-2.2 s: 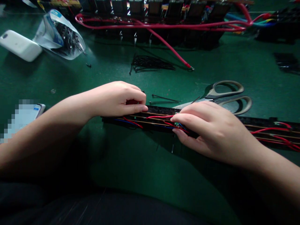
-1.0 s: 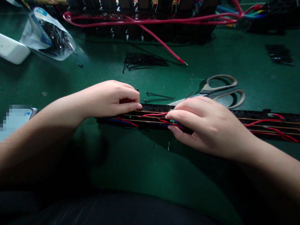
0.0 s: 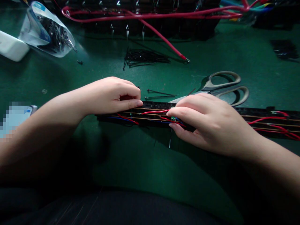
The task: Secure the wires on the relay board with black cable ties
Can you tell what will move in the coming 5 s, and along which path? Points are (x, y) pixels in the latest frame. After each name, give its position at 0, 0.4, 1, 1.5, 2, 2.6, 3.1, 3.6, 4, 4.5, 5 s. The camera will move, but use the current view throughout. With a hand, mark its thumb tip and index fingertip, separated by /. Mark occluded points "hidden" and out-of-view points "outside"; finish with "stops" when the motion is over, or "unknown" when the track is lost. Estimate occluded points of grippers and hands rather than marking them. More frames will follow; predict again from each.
long black relay board with red wires: (199, 121) (198, 121) (198, 121) (197, 120) (196, 121) (196, 121) (197, 120) (203, 121) (210, 118) (213, 118) (214, 118)
left hand: (141, 104)/(131, 108) (141, 104)/(131, 109) (142, 104)/(131, 108) (141, 104)/(129, 108) (142, 104)/(129, 108) (141, 105)/(129, 107) (144, 104)/(129, 108) (141, 103)/(131, 109) (141, 92)/(132, 99) (146, 105)/(154, 99) (144, 94)/(147, 92)

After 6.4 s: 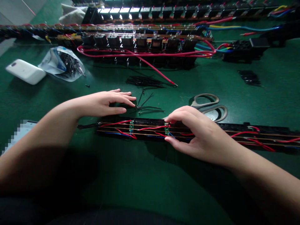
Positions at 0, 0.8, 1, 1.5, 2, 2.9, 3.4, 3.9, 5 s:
scissors with grey and black handles: (197, 108) (197, 108) (193, 111) (211, 102) (228, 89) (214, 132) (209, 131) (205, 129) (205, 128)
left hand: (125, 111)/(133, 107) (155, 132)/(157, 122) (154, 131)/(156, 122) (153, 131)/(156, 123) (152, 131)/(155, 123) (155, 131)/(150, 125) stops
right hand: (167, 133)/(165, 124) (199, 109)/(191, 109) (218, 108)/(209, 103) (227, 102)/(221, 96) (221, 117)/(237, 93) (218, 160)/(228, 146) (214, 156)/(226, 146) (209, 154)/(225, 143) (209, 147)/(226, 140)

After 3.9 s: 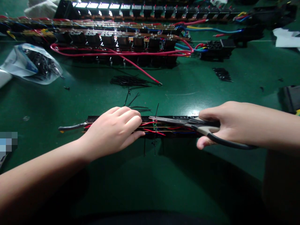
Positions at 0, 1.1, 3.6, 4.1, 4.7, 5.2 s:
long black relay board with red wires: (180, 128) (181, 128) (175, 124) stops
scissors with grey and black handles: (188, 123) (189, 122) (186, 138) (186, 139) (185, 138) (180, 141)
left hand: (143, 130)/(136, 125) (142, 130)/(136, 125) (136, 123)/(131, 119) stops
right hand: (193, 146)/(205, 135) (192, 140)/(206, 131) (196, 157)/(210, 148) (197, 159)/(208, 152) (191, 154)/(206, 152) (184, 162)/(204, 153)

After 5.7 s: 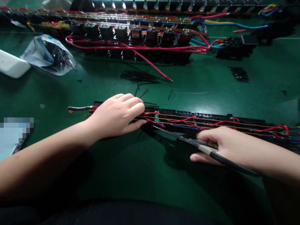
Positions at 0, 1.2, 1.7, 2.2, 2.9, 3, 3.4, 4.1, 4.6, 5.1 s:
long black relay board with red wires: (186, 122) (174, 115) stops
scissors with grey and black handles: (188, 141) hidden hidden (250, 149) (242, 144) (233, 138) (221, 143) (187, 153) (181, 135) (187, 124)
left hand: (144, 118)/(139, 113) (150, 144)/(146, 148) (157, 143)/(158, 143) (188, 156)/(189, 142) (188, 150)/(189, 139) (182, 144)/(184, 137) (177, 137)/(176, 138) (153, 94)/(155, 95) (161, 99)/(155, 103) (143, 139)/(148, 140)

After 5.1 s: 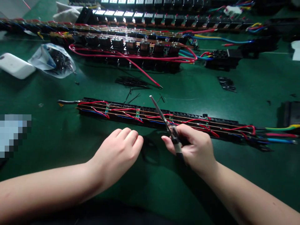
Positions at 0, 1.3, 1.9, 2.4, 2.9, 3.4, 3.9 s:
scissors with grey and black handles: (170, 127) (170, 135) (170, 142) (173, 140) (203, 92) (196, 93) (195, 94)
left hand: (130, 140)/(135, 141) (121, 126)/(126, 129) (152, 97)/(147, 98) (148, 153)/(146, 154) (147, 142)/(149, 141) (101, 89)/(105, 88) (126, 108)/(131, 105)
right hand: (163, 137)/(172, 141) (163, 141)/(168, 141) (164, 146)/(170, 148) (163, 141)/(173, 145) (201, 98)/(210, 98) (200, 100)/(201, 97) (199, 99)/(203, 97)

